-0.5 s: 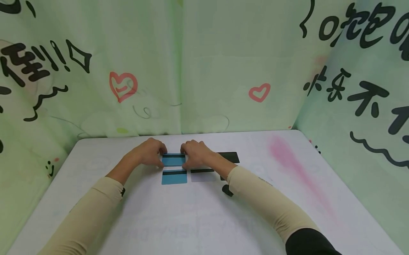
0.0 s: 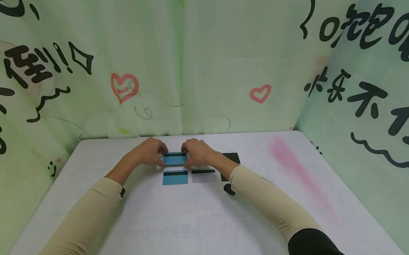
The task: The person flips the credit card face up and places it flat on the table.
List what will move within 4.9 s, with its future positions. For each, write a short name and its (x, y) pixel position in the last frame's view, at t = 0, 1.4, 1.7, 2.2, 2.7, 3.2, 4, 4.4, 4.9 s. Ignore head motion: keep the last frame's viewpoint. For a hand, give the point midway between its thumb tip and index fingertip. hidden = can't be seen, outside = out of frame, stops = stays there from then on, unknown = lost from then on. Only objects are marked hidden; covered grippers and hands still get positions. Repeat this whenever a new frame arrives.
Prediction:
blue VIP card: (175, 159) (184, 155) (185, 155) (186, 155) (189, 154) (192, 152) (188, 150) stops
left hand: (172, 158) (183, 155) stops
right hand: (189, 158) (193, 155) (193, 155) (193, 155) (195, 154) (197, 151) stops

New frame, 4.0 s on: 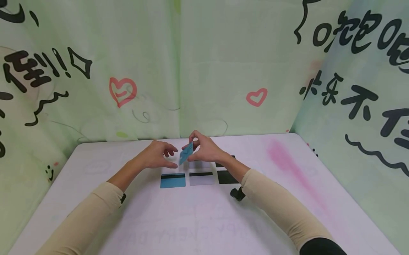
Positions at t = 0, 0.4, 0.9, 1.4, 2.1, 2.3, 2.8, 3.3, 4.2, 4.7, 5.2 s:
blue VIP card: (186, 153) (185, 152) (185, 154) (185, 156) (180, 157) (178, 158) (175, 158) (174, 161) stops
left hand: (183, 159) (185, 160) (183, 159) (181, 158) (177, 158) (174, 159) (171, 160) stops
right hand: (194, 150) (194, 150) (194, 152) (196, 156) (195, 157) (194, 157) (190, 159) stops

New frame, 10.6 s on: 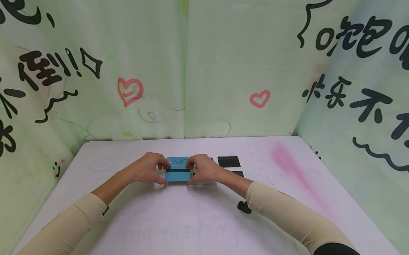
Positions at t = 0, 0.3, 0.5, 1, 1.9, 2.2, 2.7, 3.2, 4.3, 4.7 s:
blue VIP card: (178, 175) (178, 174) (178, 174) (181, 174) (184, 173) (185, 174) (186, 174) (188, 174) (188, 168) (186, 169)
left hand: (175, 174) (175, 174) (176, 174) (178, 174) (182, 174) stops
right hand: (193, 174) (193, 174) (193, 173) (192, 173) (191, 172) (191, 173) (191, 174) (193, 172) (193, 165) (194, 165)

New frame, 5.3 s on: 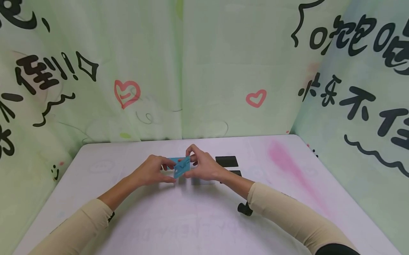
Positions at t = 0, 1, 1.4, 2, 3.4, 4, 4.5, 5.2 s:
blue VIP card: (182, 168) (181, 168) (181, 168) (177, 171) (175, 176) stops
left hand: (182, 173) (182, 173) (181, 174) (175, 174) (174, 177) (174, 177) (174, 178) (175, 174)
right hand: (191, 165) (190, 165) (190, 166) (189, 169) (189, 176) (189, 176) (189, 176) (192, 173)

